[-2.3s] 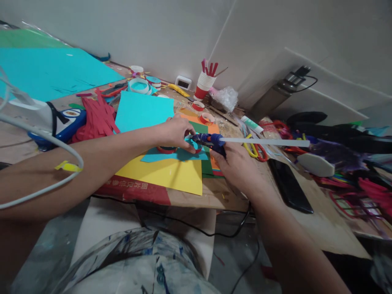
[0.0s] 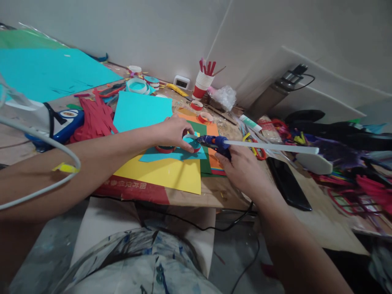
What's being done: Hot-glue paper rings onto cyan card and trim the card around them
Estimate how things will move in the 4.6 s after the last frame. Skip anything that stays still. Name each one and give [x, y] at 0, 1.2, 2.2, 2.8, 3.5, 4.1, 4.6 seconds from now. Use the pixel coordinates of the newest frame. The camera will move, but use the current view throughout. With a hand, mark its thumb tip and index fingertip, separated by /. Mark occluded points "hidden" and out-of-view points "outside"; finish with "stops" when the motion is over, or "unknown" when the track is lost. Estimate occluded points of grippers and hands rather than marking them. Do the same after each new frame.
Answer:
blue hot glue gun: [217, 144] [214, 141] [223, 138] [230, 116] [228, 116] [230, 113] [232, 111]
red and white paper ring: [165, 149] [165, 149] [165, 149] [165, 149] [167, 143] [173, 143] [176, 141]
red and white paper ring: [191, 144] [195, 143] [206, 140] stops
trimmed cyan card piece: [175, 154] [175, 154] [175, 154] [175, 154] [178, 151] [183, 150] [185, 149]
left hand: [193, 152]/[192, 137] [191, 151]/[192, 136] [175, 116]/[171, 115] [155, 139]/[167, 126] [154, 158]/[171, 130] [163, 157]/[175, 131] [173, 152]/[177, 134]
right hand: [217, 151]/[215, 152] [214, 149]/[211, 146] [217, 147]/[215, 146] [220, 129]/[219, 129] [219, 126]/[218, 130] unknown

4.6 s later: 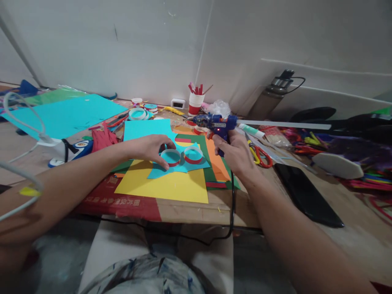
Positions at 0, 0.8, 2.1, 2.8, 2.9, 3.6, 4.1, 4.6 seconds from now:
blue hot glue gun: [218, 124] [213, 129] [211, 130] [211, 131] [211, 131] [214, 129] stops
right hand: [211, 135]/[212, 136] [206, 139]/[209, 140] [204, 142]/[204, 141] [203, 142]/[203, 141] [203, 142]/[203, 141] [203, 140]/[207, 141] stops

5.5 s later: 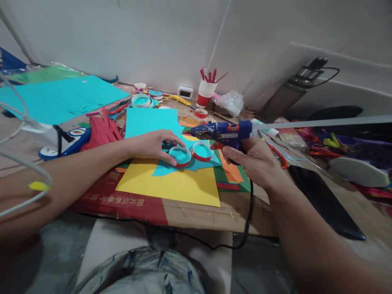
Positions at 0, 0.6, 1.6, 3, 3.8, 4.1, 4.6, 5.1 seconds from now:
blue hot glue gun: [226, 133] [215, 144] [205, 150] [204, 154] stops
right hand: [218, 146]/[213, 139] [212, 155]/[209, 152] [204, 158]/[200, 156] [210, 160]/[208, 161] [213, 163]/[209, 164] stops

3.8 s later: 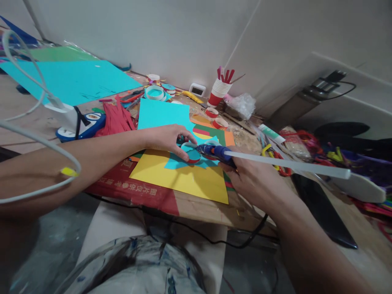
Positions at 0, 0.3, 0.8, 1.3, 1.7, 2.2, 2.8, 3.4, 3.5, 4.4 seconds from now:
left hand: [189, 161]/[194, 146] [189, 161]/[195, 146] [189, 161]/[195, 146] [189, 161]/[195, 146] [189, 161]/[196, 146] [189, 161]/[197, 144] [190, 161]/[197, 144] [190, 159]/[195, 143] [192, 160]/[196, 141] [200, 164]/[195, 145]

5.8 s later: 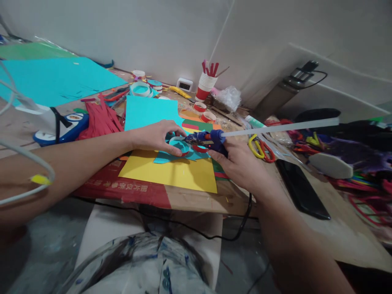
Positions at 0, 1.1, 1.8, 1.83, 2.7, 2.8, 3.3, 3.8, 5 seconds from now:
blue hot glue gun: [211, 139] [202, 143] stops
right hand: [208, 150]/[209, 150] [203, 151]/[202, 151] [206, 153]/[204, 152] [207, 153]/[205, 153] [205, 153]/[202, 152] [206, 153]/[203, 152] [204, 153]/[201, 151] [205, 153]/[202, 151] [204, 154]/[204, 154]

